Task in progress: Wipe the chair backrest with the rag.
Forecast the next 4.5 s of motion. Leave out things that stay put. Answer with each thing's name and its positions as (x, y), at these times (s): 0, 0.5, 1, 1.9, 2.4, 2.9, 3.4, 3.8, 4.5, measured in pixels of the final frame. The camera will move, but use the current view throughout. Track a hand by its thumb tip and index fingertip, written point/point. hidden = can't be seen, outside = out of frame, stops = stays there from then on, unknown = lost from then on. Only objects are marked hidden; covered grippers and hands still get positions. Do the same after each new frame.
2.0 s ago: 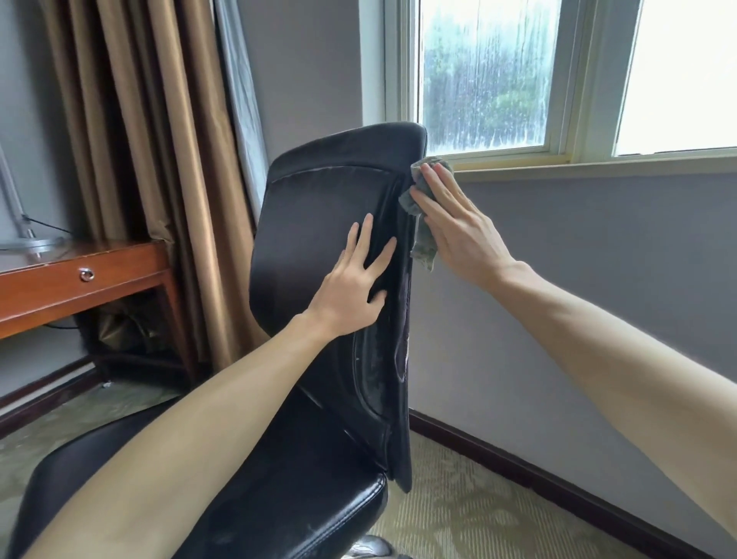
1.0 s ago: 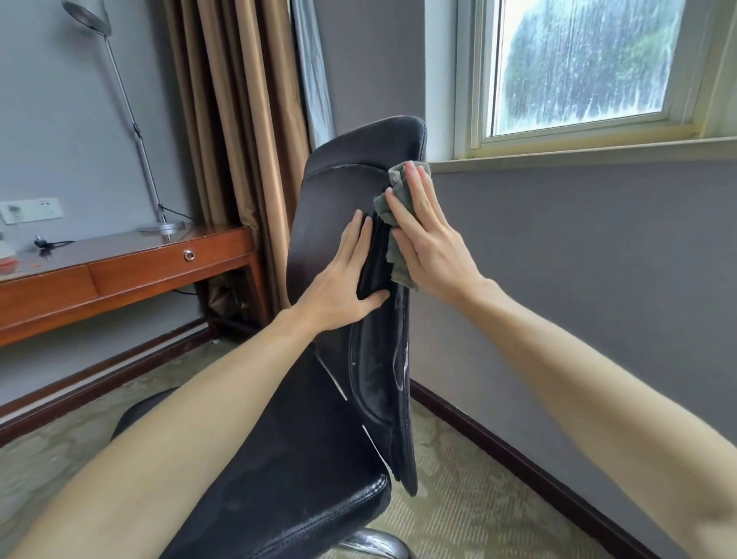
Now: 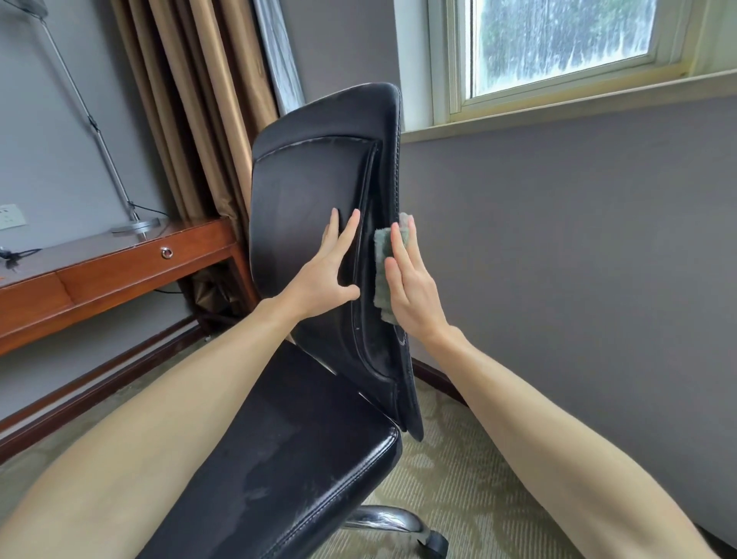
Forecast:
gray-green rag: (390, 265) (384, 263) (389, 285) (393, 303) (397, 330) (387, 296) (369, 333) (370, 331) (384, 340)
left hand: (359, 287)/(360, 209) (355, 284)/(360, 207) (370, 275)/(360, 209) (382, 278)/(354, 216) (379, 278)/(356, 216) (373, 261)/(358, 216) (373, 259)/(357, 217) (379, 276)/(356, 220) (375, 296)/(366, 245)
right hand: (390, 256)/(397, 219) (386, 270)/(406, 227) (391, 291)/(411, 250) (395, 295)/(412, 262) (397, 325)/(413, 289) (392, 317)/(394, 278) (369, 353)/(362, 315) (363, 349)/(358, 314) (383, 358)/(381, 321)

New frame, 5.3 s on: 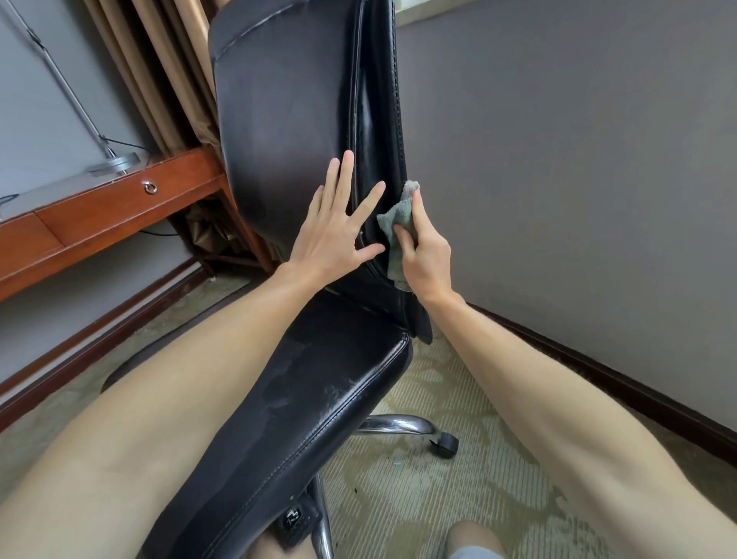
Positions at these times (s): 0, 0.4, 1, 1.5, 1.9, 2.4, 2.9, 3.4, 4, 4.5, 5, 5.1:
gray-green rag: (398, 231) (410, 276) (403, 240) (368, 132) outside outside outside outside outside outside outside outside
black leather swivel chair: (317, 277) (316, 276) (319, 278) (298, 265) (251, 189) (179, 26) (202, 28) (193, 60) (178, 82) (178, 78) stops
left hand: (380, 244)/(374, 179) (379, 239)/(377, 179) (377, 239)/(375, 172) (343, 207)/(319, 134) (318, 113)/(289, 38) outside outside outside outside outside (225, 6)/outside (225, 9)/outside
right hand: (400, 227)/(418, 188) (411, 273)/(424, 242) (402, 239)/(418, 207) (365, 128)/(380, 84) outside outside outside outside outside outside outside outside

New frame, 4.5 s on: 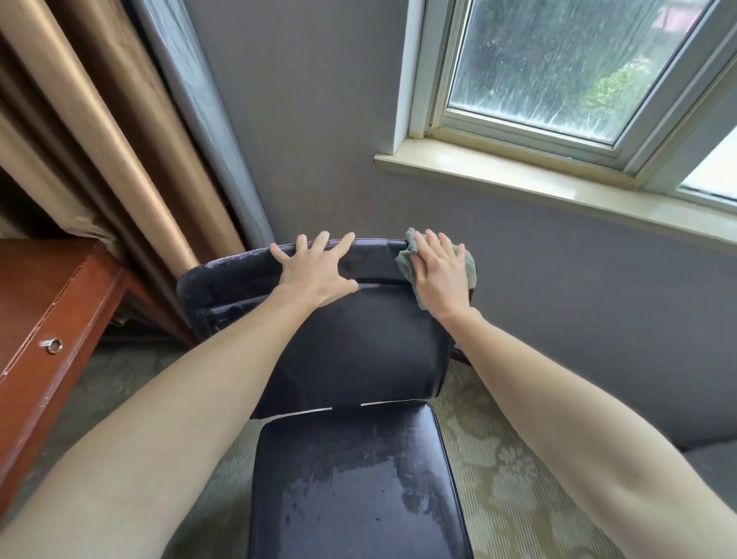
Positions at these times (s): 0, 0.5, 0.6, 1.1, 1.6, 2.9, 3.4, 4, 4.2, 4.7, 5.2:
gray-green rag: (431, 265) (423, 268) (426, 264) (412, 256) (337, 256) (367, 266) (323, 268) (362, 257) (298, 263) (380, 266) (290, 263)
black leather swivel chair: (346, 386) (350, 386) (353, 387) (355, 388) (326, 396) (315, 394) (321, 393) (317, 388) (314, 392) (324, 391) (300, 395)
left hand: (354, 279)/(351, 230) (344, 281)/(340, 232) (342, 282)/(337, 233) (317, 287)/(300, 229) (281, 304)/(261, 248) (251, 306)/(242, 257) (243, 304)/(246, 255) (236, 311)/(234, 250) (231, 311)/(233, 252) (236, 306)/(245, 252) (175, 325)/(156, 266)
right hand: (415, 253)/(416, 234) (424, 253)/(424, 238) (417, 251)/(416, 237) (394, 248)/(389, 238) (315, 261)/(307, 244) (364, 245)/(363, 234) (308, 257)/(302, 244) (340, 246)/(337, 235) (271, 263)/(263, 249) (377, 244)/(375, 233) (261, 257)/(257, 249)

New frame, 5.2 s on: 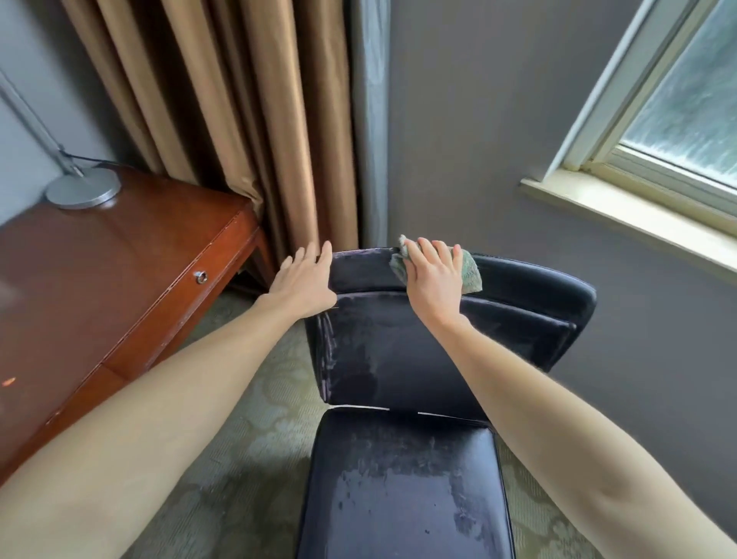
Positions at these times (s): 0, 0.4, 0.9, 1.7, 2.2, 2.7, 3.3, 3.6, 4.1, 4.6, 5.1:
gray-green rag: (438, 266) (403, 276) (397, 279) (347, 279) (388, 272) (386, 279) (455, 275) (434, 276) (500, 288) (403, 319) (450, 311)
black leather swivel chair: (415, 392) (408, 394) (408, 391) (411, 392) (421, 388) (421, 389) (424, 395) (420, 396) (426, 399) (410, 409) (407, 400)
left hand: (327, 293)/(324, 238) (319, 298)/(328, 253) (339, 272)/(338, 246) (337, 287)/(346, 254) (399, 271)/(412, 235) (361, 304)/(358, 230) (381, 312)/(386, 241) (372, 312)/(376, 243) (373, 314)/(373, 245) (358, 320)/(364, 247) (352, 322)/(362, 247)
right hand: (414, 254)/(410, 245) (383, 262)/(381, 250) (390, 266)/(380, 235) (443, 260)/(456, 255) (452, 267)/(459, 254) (380, 275)/(378, 248) (433, 269)/(431, 240) (413, 268)/(415, 247) (486, 288)/(502, 264) (383, 324)/(388, 303) (434, 307)/(430, 298)

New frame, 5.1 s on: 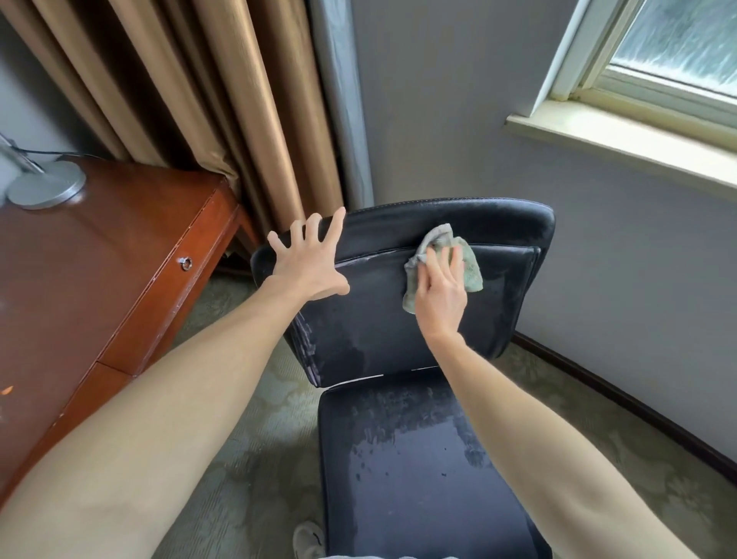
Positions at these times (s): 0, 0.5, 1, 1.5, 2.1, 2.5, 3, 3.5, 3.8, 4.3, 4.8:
gray-green rag: (441, 265) (417, 270) (432, 260) (349, 286) (376, 278) (433, 269) (427, 228) (519, 227) (495, 215) (381, 235) (353, 271)
black leather swivel chair: (405, 360) (408, 361) (406, 362) (399, 363) (400, 362) (407, 361) (412, 358) (432, 351) (423, 354) (399, 362) (394, 364)
left hand: (340, 288)/(340, 208) (328, 291)/(342, 208) (315, 292)/(335, 211) (294, 286)/(311, 217) (298, 293)/(313, 217) (308, 289)/(315, 217) (347, 270)/(358, 198) (374, 264)/(392, 200) (367, 265)/(383, 198) (262, 306)/(276, 230) (277, 297)/(287, 226)
right hand: (423, 263)/(419, 254) (417, 272)/(411, 257) (409, 269)/(406, 257) (335, 293)/(328, 279) (356, 285)/(357, 272) (415, 283)/(427, 252) (396, 235)/(406, 204) (534, 220)/(557, 203) (470, 213)/(470, 196) (355, 247)/(353, 226) (353, 291)/(337, 265)

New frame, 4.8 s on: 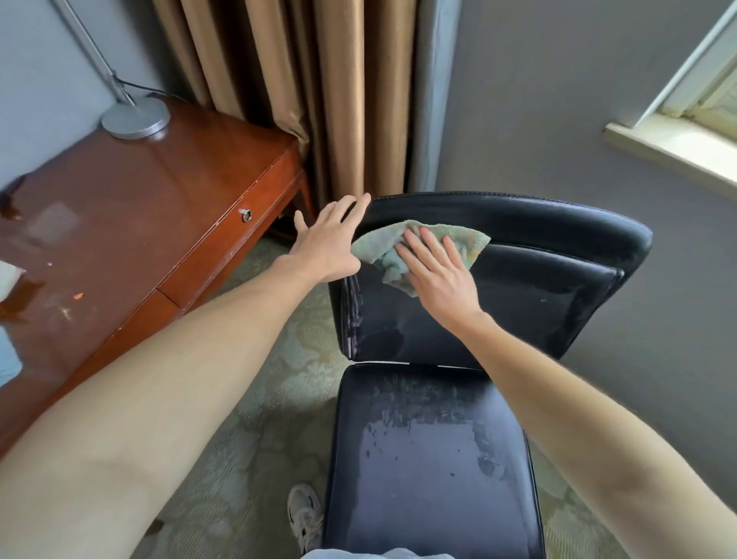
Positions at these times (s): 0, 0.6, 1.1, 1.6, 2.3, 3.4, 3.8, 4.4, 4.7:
gray-green rag: (418, 252) (397, 246) (362, 278) (347, 285) (326, 303) (315, 355) (319, 369) (327, 367) (332, 352)
black leather swivel chair: (443, 352) (402, 342) (375, 346) (353, 364) (308, 418) (336, 431) (345, 425) (351, 420) (351, 421)
left hand: (342, 261)/(366, 194) (346, 270)/(368, 196) (326, 278)/(348, 206) (292, 304)/(313, 227) (290, 327)/(292, 246) (294, 353)/(289, 276) (307, 329)/(296, 274) (314, 323)/(307, 283) (315, 334)/(312, 299)
right hand: (413, 272)/(404, 242) (366, 249)/(379, 228) (342, 285)/(348, 274) (334, 284)/(356, 266) (308, 306)/(332, 280) (311, 354)/(312, 331) (321, 366)/(323, 351) (319, 369)/(335, 349) (323, 351)/(338, 327)

